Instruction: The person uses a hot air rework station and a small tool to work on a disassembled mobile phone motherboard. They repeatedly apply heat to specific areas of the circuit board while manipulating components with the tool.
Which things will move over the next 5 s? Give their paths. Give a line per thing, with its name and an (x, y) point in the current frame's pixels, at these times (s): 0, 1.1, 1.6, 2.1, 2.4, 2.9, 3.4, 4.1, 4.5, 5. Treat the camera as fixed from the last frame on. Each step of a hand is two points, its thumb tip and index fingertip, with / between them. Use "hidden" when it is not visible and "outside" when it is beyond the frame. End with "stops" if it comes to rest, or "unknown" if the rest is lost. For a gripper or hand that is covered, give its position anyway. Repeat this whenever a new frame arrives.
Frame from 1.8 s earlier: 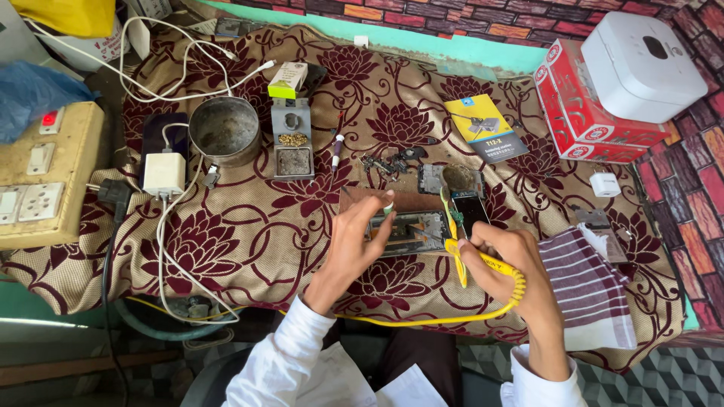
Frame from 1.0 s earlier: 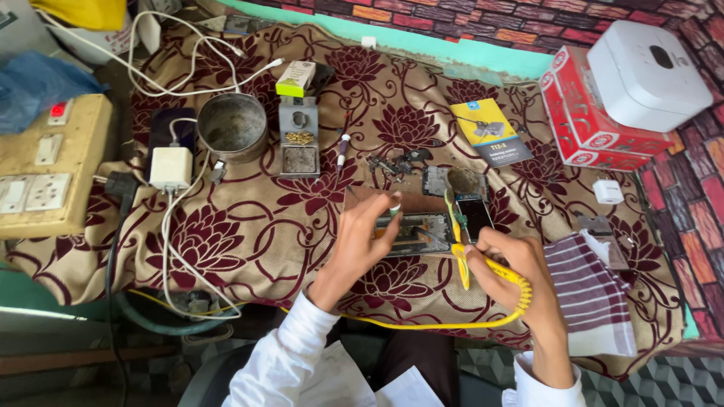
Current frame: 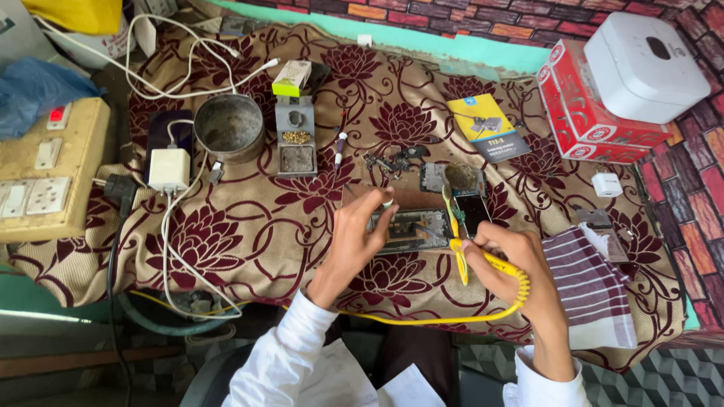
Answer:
right hand: (466, 246)/(480, 252) (481, 244)/(496, 256) (474, 244)/(491, 253) (482, 243)/(496, 253) (473, 246)/(487, 256) (471, 245)/(485, 256) (468, 245)/(484, 255) stops

